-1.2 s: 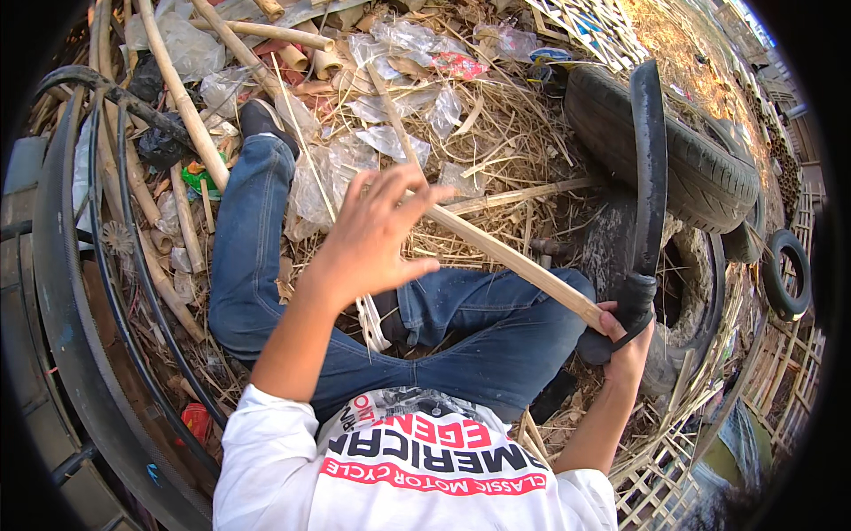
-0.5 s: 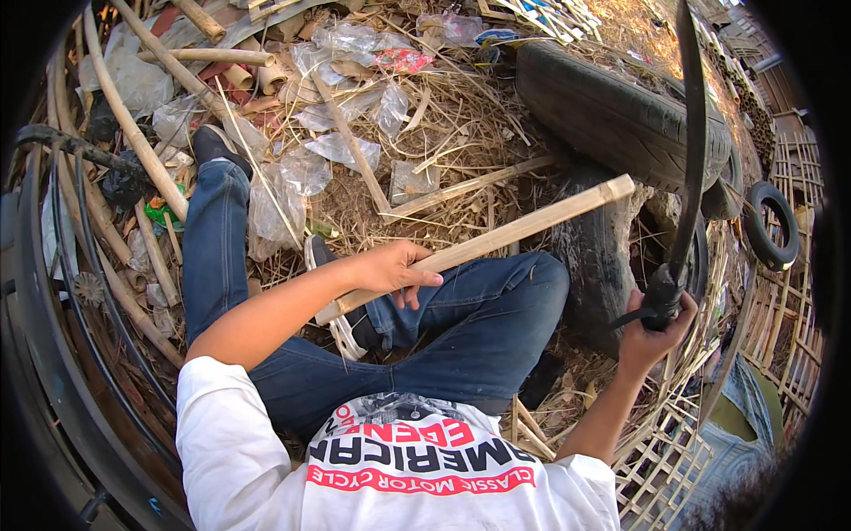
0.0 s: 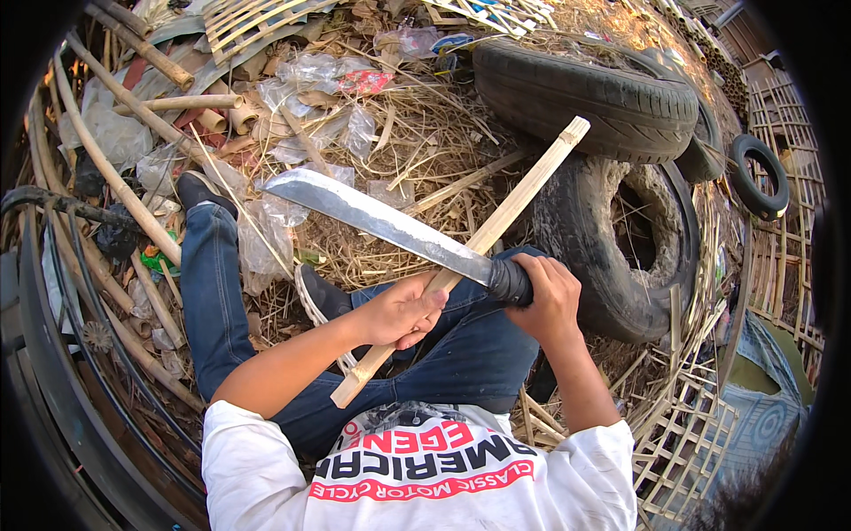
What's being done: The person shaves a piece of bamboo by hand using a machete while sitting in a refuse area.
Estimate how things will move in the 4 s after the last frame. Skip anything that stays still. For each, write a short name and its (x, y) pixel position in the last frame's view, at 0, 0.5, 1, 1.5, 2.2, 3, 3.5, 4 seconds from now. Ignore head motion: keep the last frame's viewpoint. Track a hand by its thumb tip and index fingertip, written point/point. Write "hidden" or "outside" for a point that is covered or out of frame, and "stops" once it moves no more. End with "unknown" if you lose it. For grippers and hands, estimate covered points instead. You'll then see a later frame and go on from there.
flat bamboo strip: (476, 247) (489, 248) (503, 242) (493, 248) (503, 246) (483, 260) (468, 252) (472, 245)
machete with black handle: (419, 239) (424, 267) (445, 231) (574, 141) (640, 124) (559, 149) (514, 159) (544, 165)
left hand: (448, 291)/(441, 306) (442, 300)/(436, 320) (460, 302)/(466, 300) (446, 305)/(455, 309) (451, 312)/(452, 316) (452, 300)/(441, 307) (445, 288)/(431, 293) (444, 288)/(431, 291)
right hand: (516, 297)/(519, 260) (536, 283)/(543, 256) (541, 299)/(549, 267) (634, 227)/(644, 207) (654, 214)/(672, 204) (607, 237)/(620, 218) (588, 239)/(600, 215) (611, 234)/(624, 212)

